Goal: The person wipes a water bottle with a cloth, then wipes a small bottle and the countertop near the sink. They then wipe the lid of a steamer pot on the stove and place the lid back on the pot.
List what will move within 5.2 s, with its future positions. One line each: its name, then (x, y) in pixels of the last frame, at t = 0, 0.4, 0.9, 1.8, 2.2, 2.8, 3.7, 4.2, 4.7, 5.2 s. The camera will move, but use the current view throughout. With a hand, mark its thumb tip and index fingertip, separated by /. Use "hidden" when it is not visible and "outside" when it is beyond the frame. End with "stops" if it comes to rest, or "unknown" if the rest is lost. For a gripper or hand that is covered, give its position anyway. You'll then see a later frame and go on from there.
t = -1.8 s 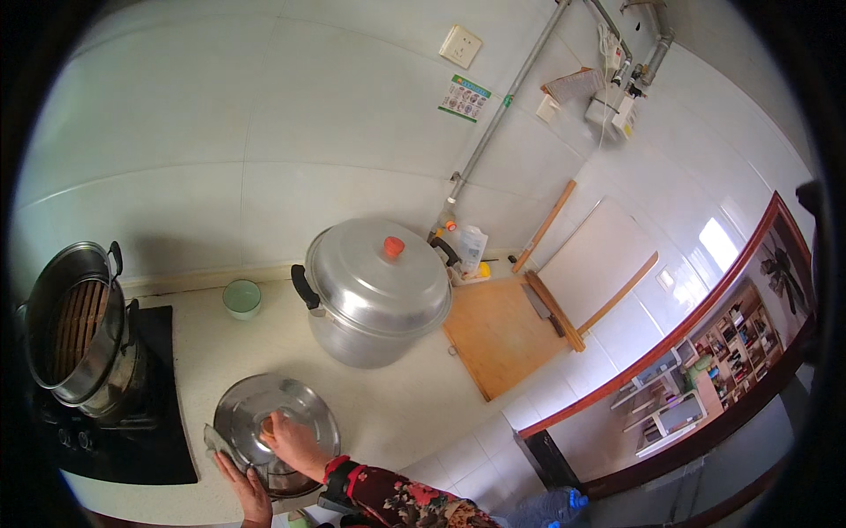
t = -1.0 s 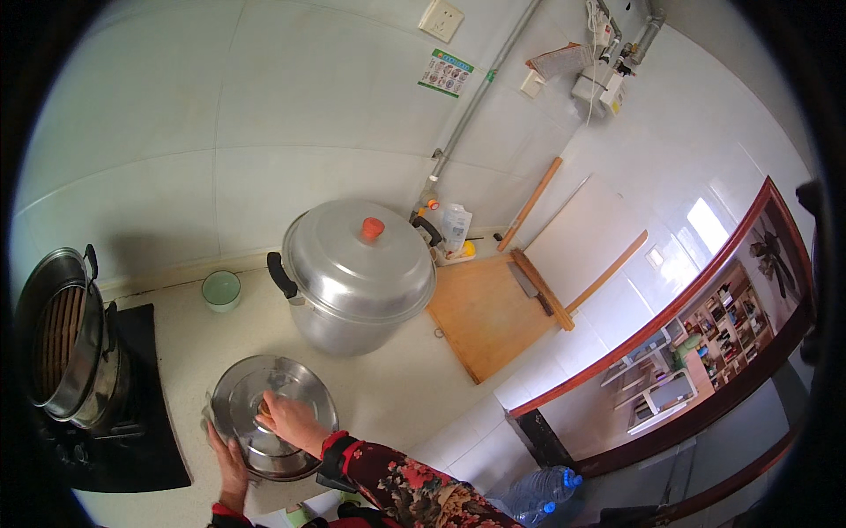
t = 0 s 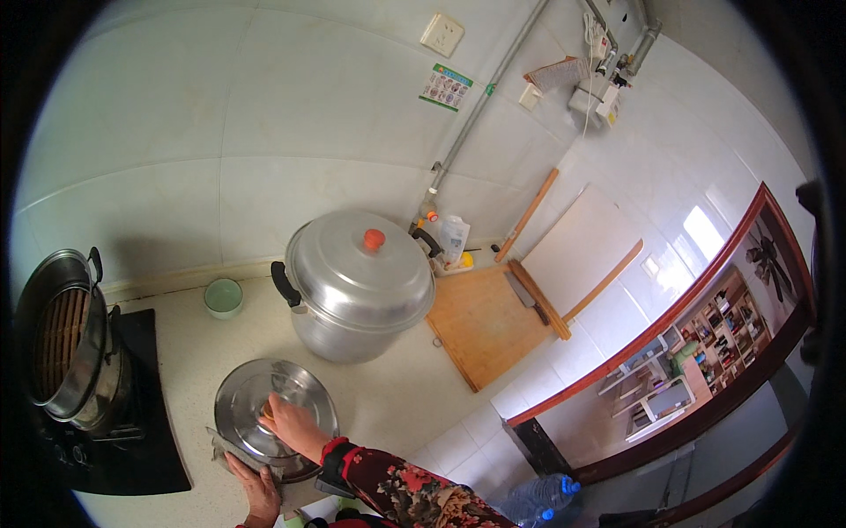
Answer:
gray cleaning cloth: (227, 450) (213, 397) (247, 430) (244, 402) (237, 371) (246, 402) (240, 420) (229, 379) (236, 436) (257, 378)
left hand: (258, 467)/(226, 448) (231, 405)/(216, 385) (286, 470)/(268, 435) (275, 443)/(262, 411) (250, 398)/(239, 374) (274, 439)/(266, 412) (268, 454)/(248, 428) (244, 401)/(230, 378) (266, 462)/(242, 439) (270, 406)/(269, 383)
right hand: (262, 418)/(274, 403) (265, 412)/(280, 402) (267, 413)/(280, 403) (268, 415)/(281, 409) (266, 414)/(279, 408) (270, 416)/(283, 410) stops

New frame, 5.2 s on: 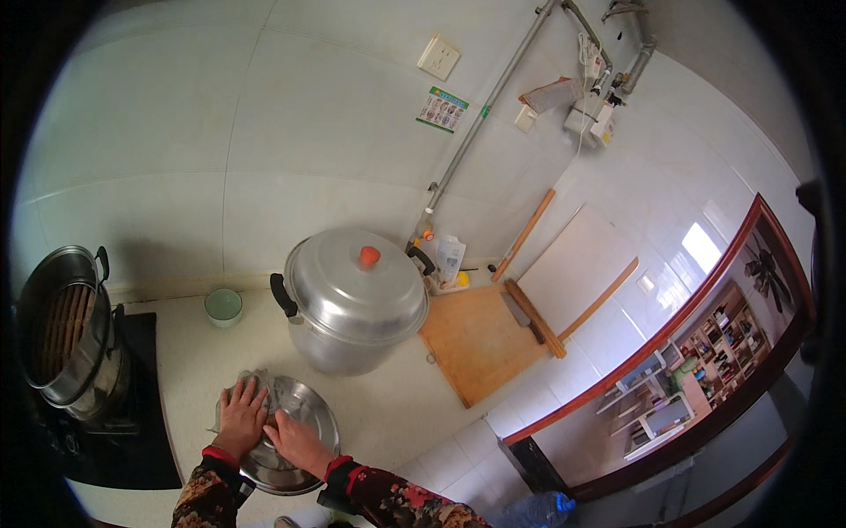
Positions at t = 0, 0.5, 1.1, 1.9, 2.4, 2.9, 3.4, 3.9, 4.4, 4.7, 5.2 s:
gray cleaning cloth: (252, 385) (244, 432) (245, 385) (219, 430) (218, 399) (204, 432) (231, 411) (236, 435) (232, 415) (233, 451) (209, 391)
steel lid with wooden knob: (280, 433) (278, 435) (282, 435) (278, 435) (272, 435) (260, 430) (260, 431) (258, 433) (260, 432) (256, 433) (270, 424)
left hand: (264, 413)/(264, 391) (270, 477)/(267, 449) (249, 402)/(243, 381) (245, 449)/(220, 432) (230, 409)/(222, 400) (230, 448)/(206, 429) (267, 443)/(249, 413) (278, 467)/(262, 435) (266, 445)/(254, 418) (275, 482)/(250, 452) (235, 405)/(220, 385)
right hand: (266, 427)/(279, 421) (266, 430)/(278, 423) (265, 430)/(276, 425) (275, 433)/(289, 423) (284, 441)/(273, 417) (257, 430)/(268, 411) (269, 434)/(270, 408) (267, 431)/(269, 411) (266, 427)/(270, 408) (266, 434)/(262, 408) (272, 422)/(284, 403)

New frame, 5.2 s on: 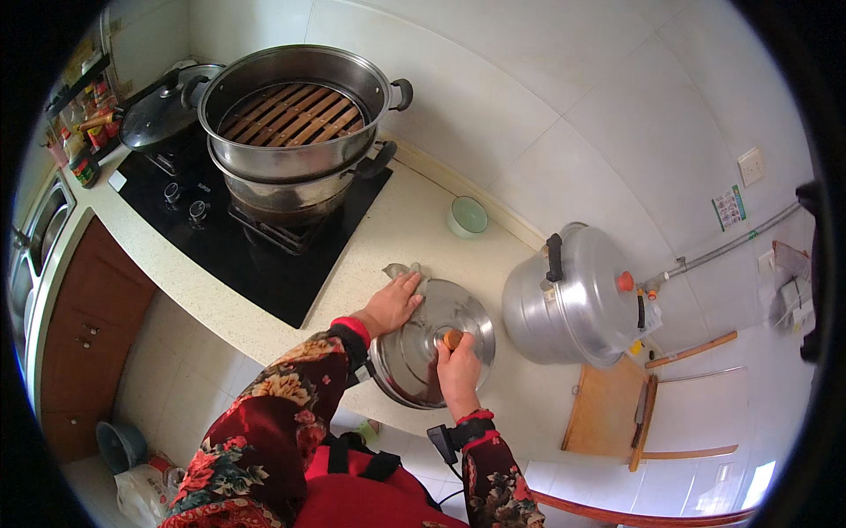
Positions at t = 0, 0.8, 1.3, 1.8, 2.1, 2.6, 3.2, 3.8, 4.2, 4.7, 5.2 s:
gray cleaning cloth: (403, 275) (419, 296) (384, 331) (403, 291) (409, 291) (379, 322) (387, 301) (385, 302) (384, 308) (402, 327) (416, 368)
left hand: (419, 303)/(417, 277) (418, 334)/(424, 303) (392, 375)/(381, 334) (407, 317)/(399, 289) (411, 313)/(405, 290) (392, 354)/(383, 322) (411, 328)/(389, 299) (408, 337)/(387, 298) (411, 352)/(387, 304) (422, 375)/(428, 340) (427, 413)/(451, 388)
right hand: (439, 342)/(462, 336) (441, 352)/(463, 348) (440, 350)/(463, 346) (442, 348)/(465, 345) (446, 358)/(463, 336) (442, 349)/(465, 337) (439, 347)/(462, 335) (437, 346)/(460, 335) (438, 346)/(461, 335) (441, 334)/(464, 328) (443, 336)/(465, 328)

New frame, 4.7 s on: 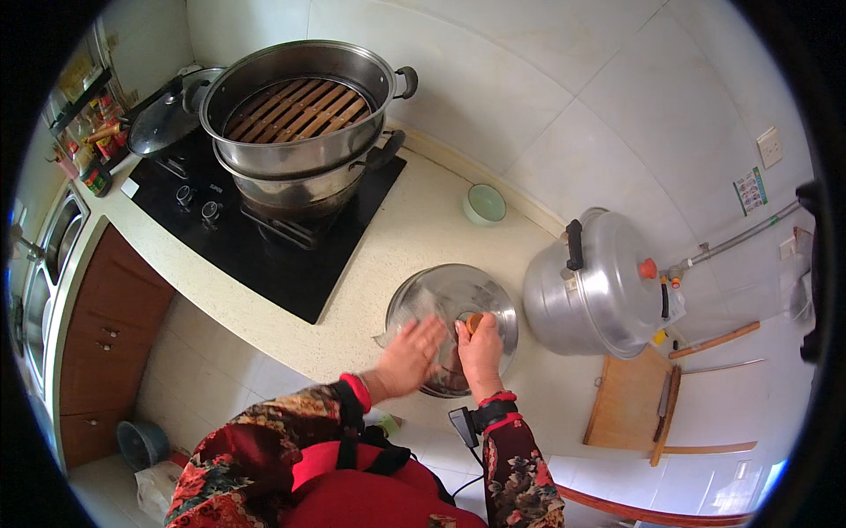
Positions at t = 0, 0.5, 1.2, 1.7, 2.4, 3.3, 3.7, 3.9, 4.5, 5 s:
gray cleaning cloth: (415, 317) (432, 359) (415, 309) (441, 273) (428, 344) (422, 328) (415, 354) (422, 317) (431, 287) (417, 317)
left hand: (437, 366)/(442, 330) (443, 404)/(467, 378) (430, 366)/(439, 328) (432, 303)/(442, 277) (434, 393)/(454, 363) (435, 384)/(453, 353) (425, 404)/(448, 378) (424, 364)/(441, 332) (444, 340)/(454, 305) (437, 369)/(449, 336)

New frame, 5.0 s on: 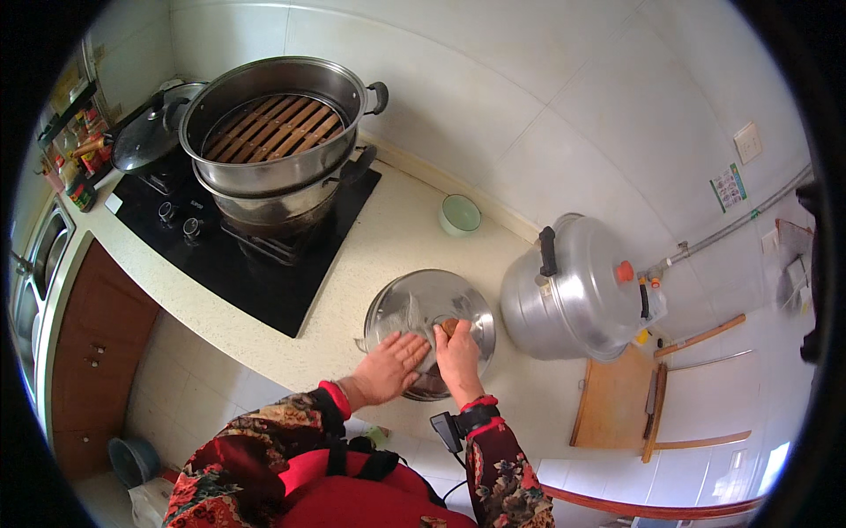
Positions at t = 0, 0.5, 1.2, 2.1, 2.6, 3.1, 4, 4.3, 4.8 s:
gray cleaning cloth: (397, 329) (412, 294) (404, 279) (388, 274) (388, 299) (384, 297) (372, 291) (370, 305) (363, 356)
steel lid with wooden knob: (431, 333) (432, 331) (434, 330) (430, 333) (434, 340) (419, 330) (424, 318) (434, 316) (432, 315)
left hand: (418, 379)/(429, 347) (429, 345)/(434, 316) (414, 314)/(410, 284) (397, 299)/(388, 279) (400, 347)/(396, 313) (410, 347)/(411, 312) (393, 335)/(382, 301) (391, 338)/(378, 311) (348, 344)/(365, 339)
right hand: (437, 326)/(456, 328) (439, 322)/(458, 325) (441, 321)/(458, 324) (434, 343)/(453, 340) (436, 344)/(454, 325) (422, 326)/(441, 325) (433, 309)/(449, 310) (445, 305)/(462, 307) (444, 303)/(461, 303)

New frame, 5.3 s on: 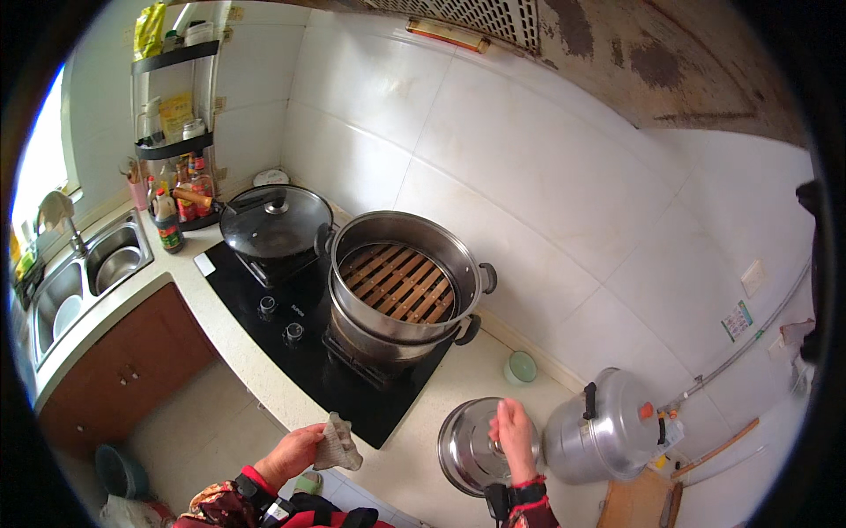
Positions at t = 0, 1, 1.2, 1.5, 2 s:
gray cleaning cloth: (337, 445) (277, 411) (283, 415) (308, 431) (356, 486)
steel steamer tier with bamboo rack: (404, 276) (423, 253) (469, 258) (498, 348) (519, 495)
left hand: (324, 436)/(345, 430) (263, 400)/(284, 397) (268, 402)/(290, 400) (296, 415)/(316, 415) (349, 470)/(370, 470)
right hand: (500, 405)/(503, 401) (470, 323)/(458, 325) (519, 346)/(506, 351) (545, 447)/(535, 442) outside

